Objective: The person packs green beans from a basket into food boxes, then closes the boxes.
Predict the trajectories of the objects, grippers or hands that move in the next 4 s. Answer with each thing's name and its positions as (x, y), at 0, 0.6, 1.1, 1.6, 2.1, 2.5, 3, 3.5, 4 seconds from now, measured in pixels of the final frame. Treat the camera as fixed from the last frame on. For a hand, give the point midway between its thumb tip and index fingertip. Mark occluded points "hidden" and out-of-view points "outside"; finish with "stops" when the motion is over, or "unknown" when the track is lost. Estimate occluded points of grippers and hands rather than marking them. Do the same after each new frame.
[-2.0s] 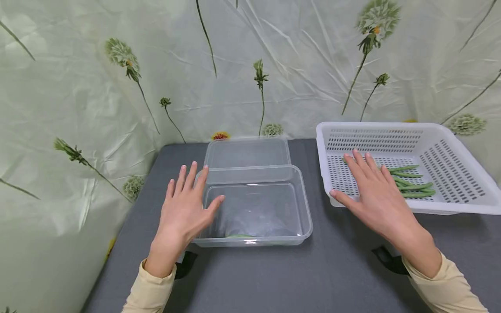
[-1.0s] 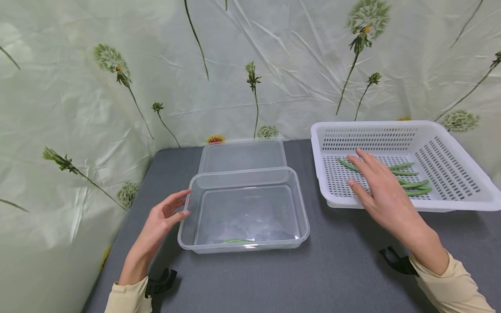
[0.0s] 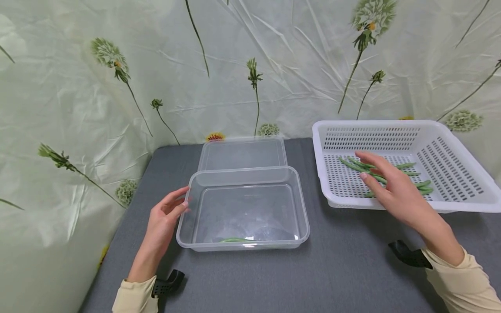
green bean: (394, 167) (394, 167) (394, 167) (394, 167) (394, 167) (394, 167) (384, 165) (388, 163) (382, 162)
right hand: (357, 165) (374, 161) (383, 163) (384, 164) (380, 165) (381, 168) (380, 167) (376, 161) (373, 156)

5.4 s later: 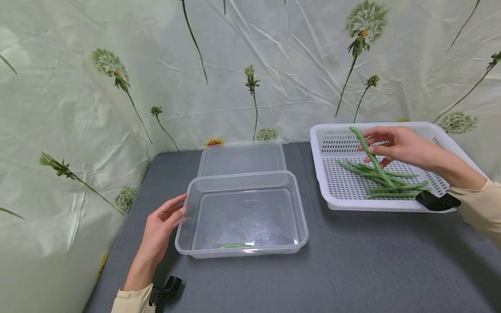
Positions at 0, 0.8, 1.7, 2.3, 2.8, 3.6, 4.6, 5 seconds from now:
green bean: (373, 159) (355, 158) (312, 165) (283, 179) (266, 209) (251, 219) stops
right hand: (364, 144) (352, 143) (313, 151) (280, 168) (254, 195) (251, 199) (268, 194) (300, 176)

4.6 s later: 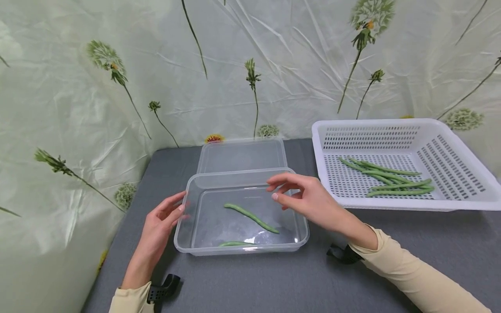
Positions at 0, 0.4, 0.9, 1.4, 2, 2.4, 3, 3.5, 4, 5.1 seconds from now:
green bean: (390, 170) (390, 170) (390, 170) (390, 170) (390, 170) (390, 170) (390, 170) (389, 169) (390, 169) (383, 159)
right hand: (269, 192) (302, 175) (337, 156) (353, 142) (364, 138) (368, 146) (371, 157) (373, 166) (373, 161) (366, 146)

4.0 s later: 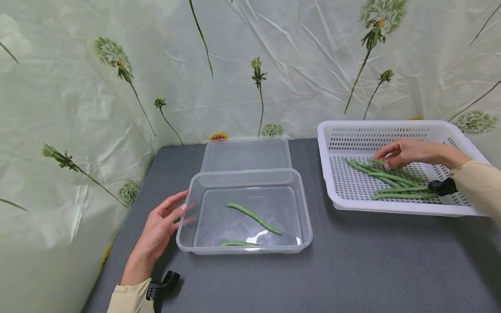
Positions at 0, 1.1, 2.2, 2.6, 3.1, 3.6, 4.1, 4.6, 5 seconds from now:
green bean: (398, 172) (391, 162) (371, 157) (354, 157) (322, 163) (286, 182) (271, 208) (265, 217) (257, 229)
right hand: (380, 163) (373, 148) (359, 140) (346, 138) (314, 146) (276, 167) (256, 198) stops

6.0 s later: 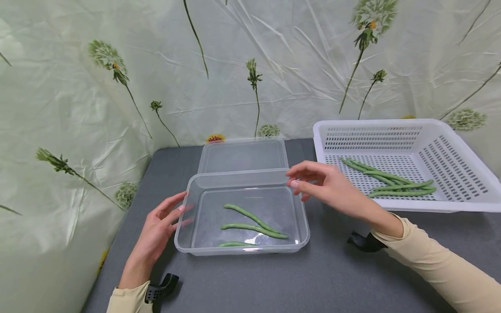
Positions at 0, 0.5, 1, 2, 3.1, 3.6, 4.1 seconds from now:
green bean: (395, 180) (395, 180) (395, 180) (395, 180) (394, 179) (398, 168) (388, 168)
right hand: (288, 183) (317, 182) (342, 174) (377, 164) (382, 177) (377, 162) (372, 156)

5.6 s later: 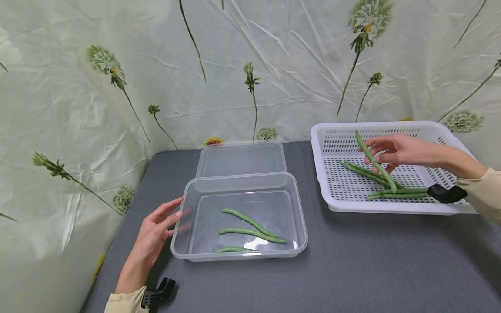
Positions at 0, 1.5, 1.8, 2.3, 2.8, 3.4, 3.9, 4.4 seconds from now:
green bean: (376, 163) (357, 158) (340, 161) (298, 172) (260, 192) (257, 213) (248, 221) (248, 221)
right hand: (367, 154) (353, 147) (334, 151) (292, 166) (253, 189) (247, 213) (250, 203) (281, 188)

